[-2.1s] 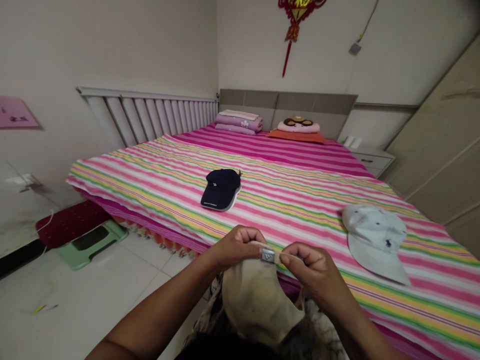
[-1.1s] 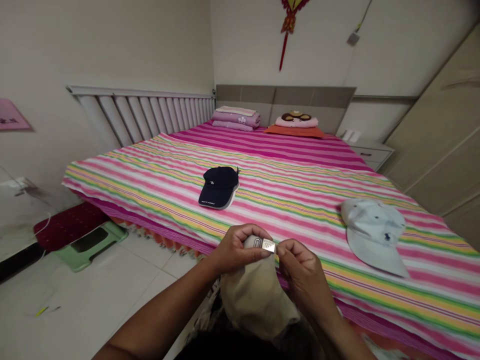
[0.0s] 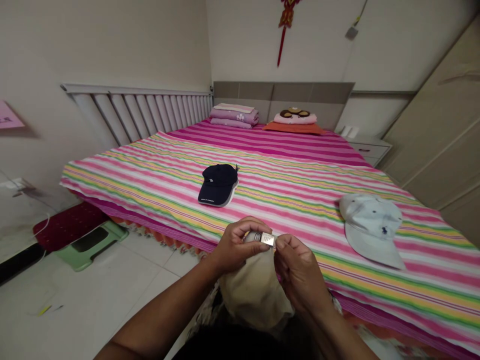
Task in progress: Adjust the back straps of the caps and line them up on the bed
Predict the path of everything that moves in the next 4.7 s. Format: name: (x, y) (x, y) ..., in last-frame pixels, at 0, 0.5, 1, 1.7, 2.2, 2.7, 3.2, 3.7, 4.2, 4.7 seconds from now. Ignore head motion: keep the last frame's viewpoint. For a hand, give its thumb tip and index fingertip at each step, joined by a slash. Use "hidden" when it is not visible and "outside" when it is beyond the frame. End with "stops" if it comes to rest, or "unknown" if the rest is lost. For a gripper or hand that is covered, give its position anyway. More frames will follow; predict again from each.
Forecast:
beige baseball cap: (253, 291) (253, 291) (252, 291) (251, 293) (257, 291) (260, 289) (260, 293) (268, 317) (267, 310) (267, 308)
left hand: (269, 248)/(270, 234) (270, 247)/(272, 233) (269, 250)/(270, 236) (270, 254)/(270, 240) (266, 240)/(263, 241) (258, 236)/(251, 240) (266, 243)/(259, 248) (262, 240)/(258, 248) (264, 244)/(260, 250) (273, 244)/(267, 247)
right hand: (277, 237)/(279, 250) (279, 240)/(279, 249) (278, 241)/(278, 248) (274, 245)/(276, 248) (270, 250)/(269, 238) (272, 254)/(274, 248) (275, 256)/(272, 243) (298, 269)/(298, 283) (286, 257)/(293, 273) (279, 252)/(283, 264)

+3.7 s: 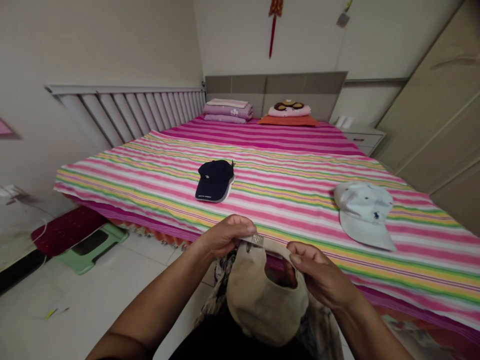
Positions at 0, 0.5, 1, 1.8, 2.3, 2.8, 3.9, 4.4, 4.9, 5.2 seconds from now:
beige baseball cap: (264, 299) (264, 294) (263, 292) (265, 291) (265, 292) (266, 292) (273, 277) (281, 262) (267, 244) (265, 245)
left hand: (256, 230)/(254, 237) (259, 233)/(256, 239) (268, 233)/(262, 236) (268, 237)/(261, 240) (264, 242)/(258, 243) (269, 239)/(268, 249) (248, 232)/(256, 243) unknown
right hand: (291, 254)/(292, 267) (280, 244)/(287, 258) (273, 239)/(278, 251) (274, 250)/(268, 246) (275, 251)/(271, 247) (288, 235)/(273, 236) (300, 236)/(295, 240) (319, 192)/(292, 210) (311, 210)/(291, 211) (307, 214)/(296, 217)

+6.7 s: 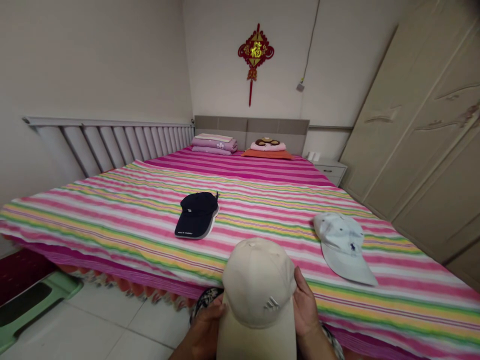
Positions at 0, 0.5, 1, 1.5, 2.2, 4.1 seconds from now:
beige baseball cap: (257, 298) (257, 288) (259, 228) (260, 218) (257, 219) (247, 225)
navy baseball cap: (197, 214) (197, 214) (197, 214) (197, 214) (197, 214) (201, 189)
left hand: (227, 309)/(231, 296) (231, 298)/(238, 276) (242, 234)/(246, 228) (248, 222)/(247, 216) (244, 225)/(244, 221) (195, 216)/(192, 214)
right hand: (291, 266)/(277, 267) (300, 278)/(279, 276) (272, 255)/(271, 253) (268, 241)/(267, 241) (266, 239)/(264, 242) unknown

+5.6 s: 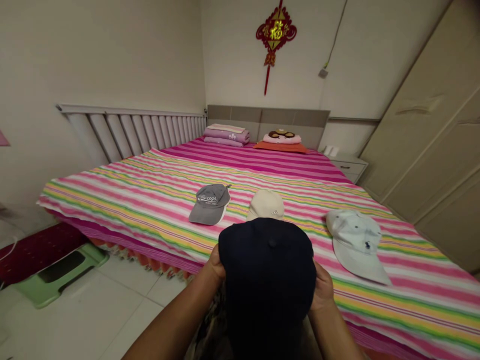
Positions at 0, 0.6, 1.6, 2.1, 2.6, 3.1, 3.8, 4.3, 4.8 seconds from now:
navy baseball cap: (267, 283) (275, 306) (265, 323) (260, 328) stops
left hand: (234, 233)/(239, 235) (252, 245)/(256, 240) (256, 265)/(263, 260) (261, 269)/(263, 267) (260, 270)/(262, 268) (265, 278)/(267, 275) (270, 279)/(271, 279) (270, 278)/(270, 273) (266, 283)/(268, 270)
right hand: (305, 258)/(295, 257) (325, 285)/(304, 278) (309, 262)/(302, 262) (285, 271)/(286, 282) (275, 273)/(278, 283) (278, 280)/(283, 292) (282, 283)/(280, 288) (280, 281)/(279, 287) (279, 274)/(277, 279)

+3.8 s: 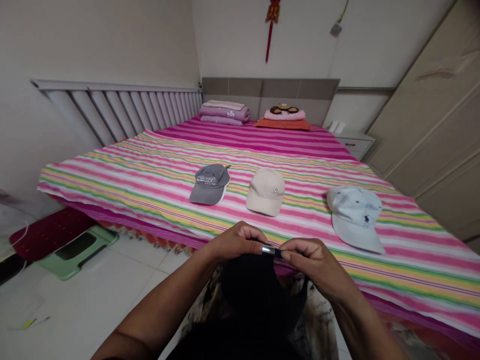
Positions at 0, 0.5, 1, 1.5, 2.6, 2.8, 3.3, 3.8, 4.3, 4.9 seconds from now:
left hand: (268, 250)/(270, 250) (268, 249)/(268, 245) (265, 254)/(266, 243) (264, 253)/(265, 241) (265, 250)/(264, 238) (265, 251)/(265, 239) (265, 248)/(267, 238) (264, 248)/(266, 238) (267, 250)/(269, 240) (266, 251)/(267, 243)
right hand: (280, 253)/(278, 258) (278, 252)/(277, 257) (277, 246)/(275, 250) (273, 246)/(273, 253) (272, 241)/(272, 249) (271, 242)/(273, 250) (271, 242)/(273, 250) (269, 243)/(272, 250) (270, 245)/(277, 244) (269, 248)/(274, 257)

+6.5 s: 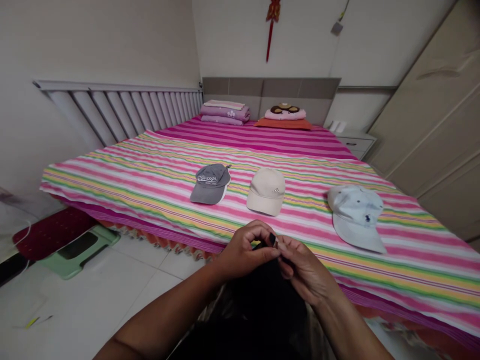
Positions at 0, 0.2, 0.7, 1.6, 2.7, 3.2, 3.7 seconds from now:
left hand: (280, 253)/(274, 249) (281, 247)/(277, 252) (270, 242)/(266, 249) (276, 237)/(271, 248) (271, 240)/(270, 249) (270, 243)/(262, 252) (273, 246)/(267, 252)
right hand: (278, 241)/(279, 253) (280, 244)/(281, 254) (285, 259)/(281, 273) (290, 252)/(286, 268) (285, 245)/(285, 266) (291, 239)/(286, 265) (280, 248)/(286, 265)

